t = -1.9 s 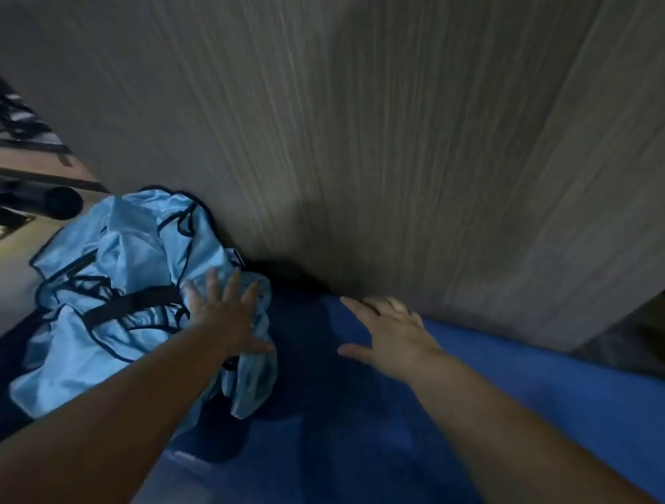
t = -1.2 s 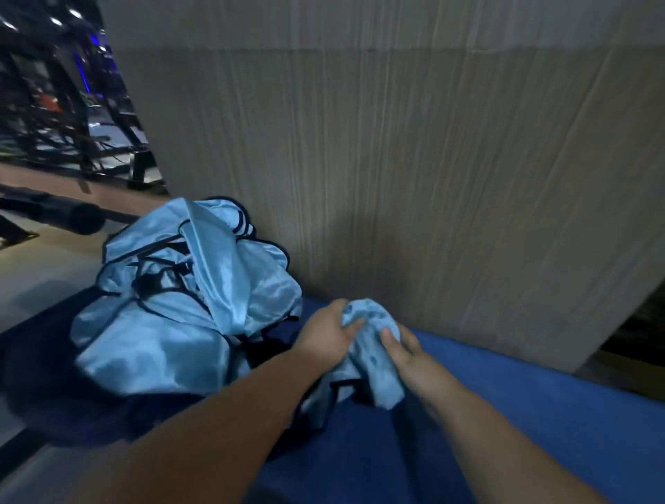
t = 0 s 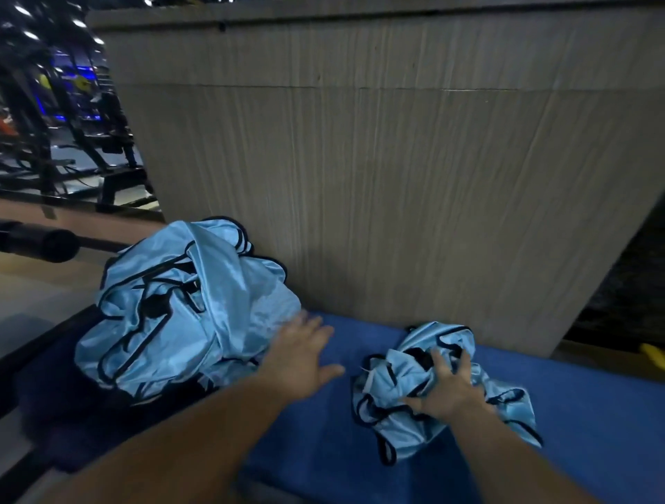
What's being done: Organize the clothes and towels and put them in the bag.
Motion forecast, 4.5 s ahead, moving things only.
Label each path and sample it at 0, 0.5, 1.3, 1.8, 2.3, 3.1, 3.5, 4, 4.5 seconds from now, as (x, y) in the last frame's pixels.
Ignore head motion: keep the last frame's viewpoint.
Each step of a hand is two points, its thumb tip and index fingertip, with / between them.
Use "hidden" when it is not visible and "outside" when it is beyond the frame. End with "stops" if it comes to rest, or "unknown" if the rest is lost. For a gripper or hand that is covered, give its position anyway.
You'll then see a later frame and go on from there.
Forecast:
light blue satin garment with black trim: (426, 387) (509, 396) (626, 436) stops
light blue satin garment with black trim: hidden hidden hidden hidden (248, 314) (369, 384) (385, 391) (570, 357) (659, 419)
left hand: (350, 360)/(331, 321) (515, 384)/(490, 386) (553, 364)/(500, 357) (242, 331)/(223, 272) (215, 309)/(218, 295) (337, 335)/(307, 309) (373, 357)/(341, 350) (578, 364)/(569, 354) (619, 398)/(579, 379)
right hand: (395, 398)/(433, 347) (521, 420)/(514, 397) (561, 393)/(571, 364) (309, 353)/(320, 325) (275, 328)/(290, 311) (402, 336)/(389, 328) (361, 455)/(364, 406) (575, 401)/(576, 375) (623, 403)/(646, 414)

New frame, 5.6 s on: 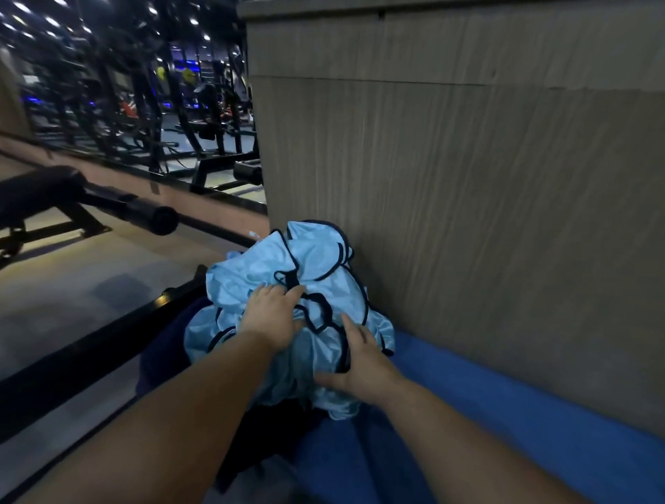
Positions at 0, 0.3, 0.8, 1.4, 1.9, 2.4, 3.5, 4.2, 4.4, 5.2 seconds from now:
light blue satin garment with black trim: (306, 333) (358, 347) (555, 464) outside outside outside outside stops
light blue satin garment with black trim: hidden hidden (285, 303) (285, 303) (285, 303) (285, 303) (285, 303) (376, 344) (456, 403) (561, 443)
left hand: (304, 314)/(301, 277) (336, 317)/(349, 300) (459, 358)/(443, 318) (582, 402)/(498, 381) outside outside (327, 326)/(278, 272) (420, 370)/(406, 292) (484, 416)/(455, 323) (540, 403)/(486, 392)
right hand: (311, 376)/(345, 310) (354, 315)/(379, 312) (497, 373)/(500, 362) (594, 438)/(561, 414) outside outside (394, 373)/(388, 349) (425, 324)/(415, 326) (482, 373)/(492, 365) (575, 407)/(581, 417)

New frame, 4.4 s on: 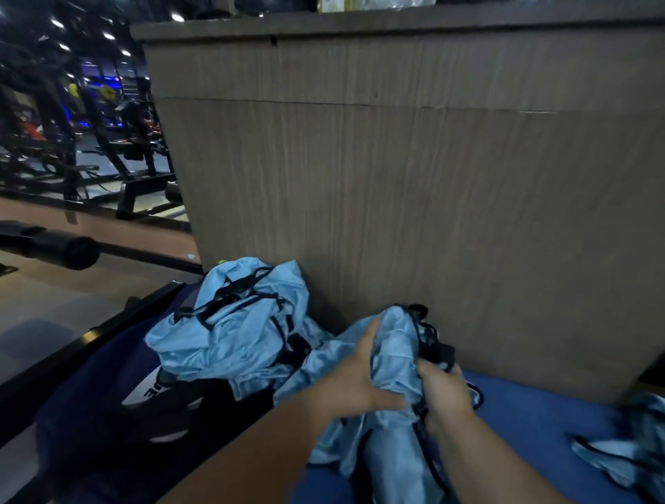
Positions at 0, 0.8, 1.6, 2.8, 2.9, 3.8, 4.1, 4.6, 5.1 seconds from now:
light blue satin garment with black trim: (379, 395) (469, 413) outside (565, 410) (565, 410) (565, 410) (565, 410) (565, 410) hidden
light blue satin garment with black trim: (239, 327) (239, 327) (239, 327) (260, 330) (265, 328) (438, 407) (427, 408) (560, 373) (637, 469)
left hand: (405, 402)/(377, 320) (453, 380)/(413, 379) outside/(649, 431) (275, 339)/(229, 295) (271, 341)/(233, 297) (392, 360)/(359, 345) (455, 360)/(418, 355) outside/(660, 365) outside/(639, 414)
right hand: (405, 362)/(414, 354) (478, 378)/(490, 386) outside (326, 369)/(337, 347) (316, 363)/(331, 340) (478, 370)/(509, 362) (477, 400)/(499, 381) outside outside

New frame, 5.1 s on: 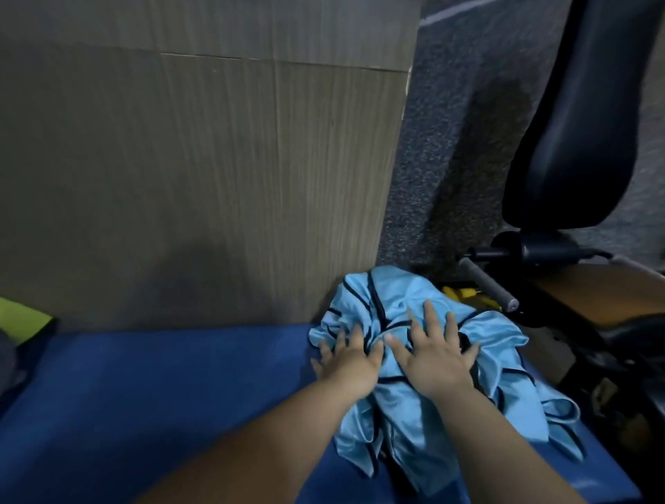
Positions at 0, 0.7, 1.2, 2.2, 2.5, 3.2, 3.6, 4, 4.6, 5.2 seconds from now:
light blue satin garment with black trim: (400, 358) (427, 354) stops
gray and lime green towel: (16, 338) (16, 338) (16, 338) (96, 368) (125, 390) (177, 421) (177, 421) (177, 421) (189, 388) (210, 393)
white bottle with red lid: hidden hidden hidden outside outside outside (54, 325) (174, 326) (284, 286) (294, 299)
left hand: (379, 336)/(353, 321) (124, 323)/(125, 327) outside (1, 299)/(35, 321) outside (26, 319)/(9, 285) (114, 321)/(113, 287) (213, 336)/(214, 294) (211, 395)/(193, 330) (246, 401)/(228, 332)
right hand: (385, 333)/(407, 312) (151, 356)/(167, 338) outside/(29, 360) (34, 351)/(58, 313) (50, 376)/(119, 340) (48, 394)/(115, 337) (76, 415)/(170, 320) (186, 352)/(205, 290) (267, 296)/(318, 240) (283, 297)/(314, 268)

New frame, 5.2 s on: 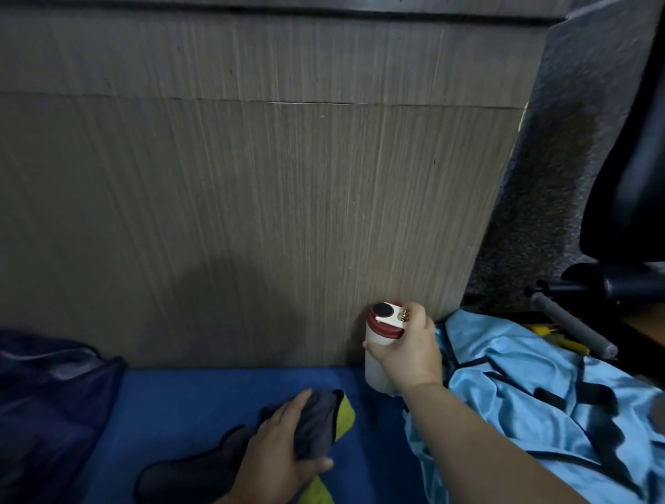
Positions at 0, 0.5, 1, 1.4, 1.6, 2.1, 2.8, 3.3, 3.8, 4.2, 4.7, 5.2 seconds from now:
light blue satin garment with black trim: (514, 405) (514, 405) (514, 405) (514, 405) (514, 405) (514, 405) (514, 405) (514, 405) (514, 405) (514, 405) (514, 405) (500, 434)
gray and lime green towel: (281, 442) (339, 416) (339, 404) (337, 401) (345, 405) (348, 409) (416, 405) (645, 356) (620, 418) (645, 430) (653, 435) (653, 435)
white bottle with red lid: (387, 348) (364, 341) (367, 337) (374, 345) (376, 344) (375, 348) (379, 352) stops
left hand: (337, 463)/(309, 379) (344, 380)/(305, 347) (341, 364)/(315, 342) (342, 360)/(315, 334) (349, 366)/(320, 337) (354, 365)/(314, 341) (370, 319)/(413, 349) (565, 365)/(521, 336) (581, 429)/(542, 371) (573, 437)/(529, 377) (560, 428)/(522, 380) (484, 381)/(470, 399)
right hand: (366, 342)/(398, 310) (361, 347)/(373, 318) (344, 348)/(376, 323) (356, 334)/(380, 310) (360, 334)/(381, 307) (366, 334)/(378, 305) (387, 423)/(411, 336) (611, 345)/(657, 282) (613, 401)/(592, 370) (609, 422)/(600, 406) outside/(620, 368) (591, 357)/(567, 360)

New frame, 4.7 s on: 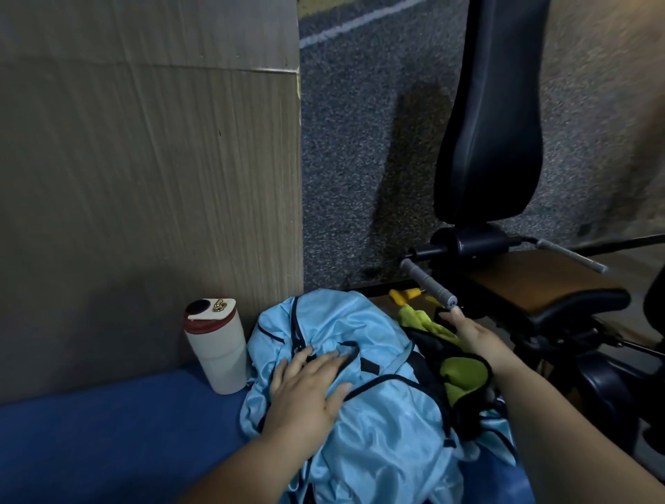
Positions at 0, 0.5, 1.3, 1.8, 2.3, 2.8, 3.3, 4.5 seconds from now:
light blue satin garment with black trim: (353, 395) (350, 400) (223, 441) (221, 466) (232, 446) stops
white bottle with red lid: (217, 346) (217, 346) (217, 346) (214, 342) (224, 335) (439, 284) (531, 400) (494, 389)
left hand: (353, 383)/(347, 343) (293, 353)/(286, 373) (54, 390)/(43, 421) (198, 417)/(198, 376) (193, 447)/(202, 379) (425, 441)/(407, 356) (520, 454)/(494, 389) (493, 432)/(460, 377)
right hand: (450, 301)/(434, 316) (385, 312)/(382, 318) (284, 375)/(293, 387) (189, 338)/(218, 300) (190, 320)/(226, 283) (422, 255)/(466, 215) (514, 371)/(546, 331) (472, 367)/(506, 319)

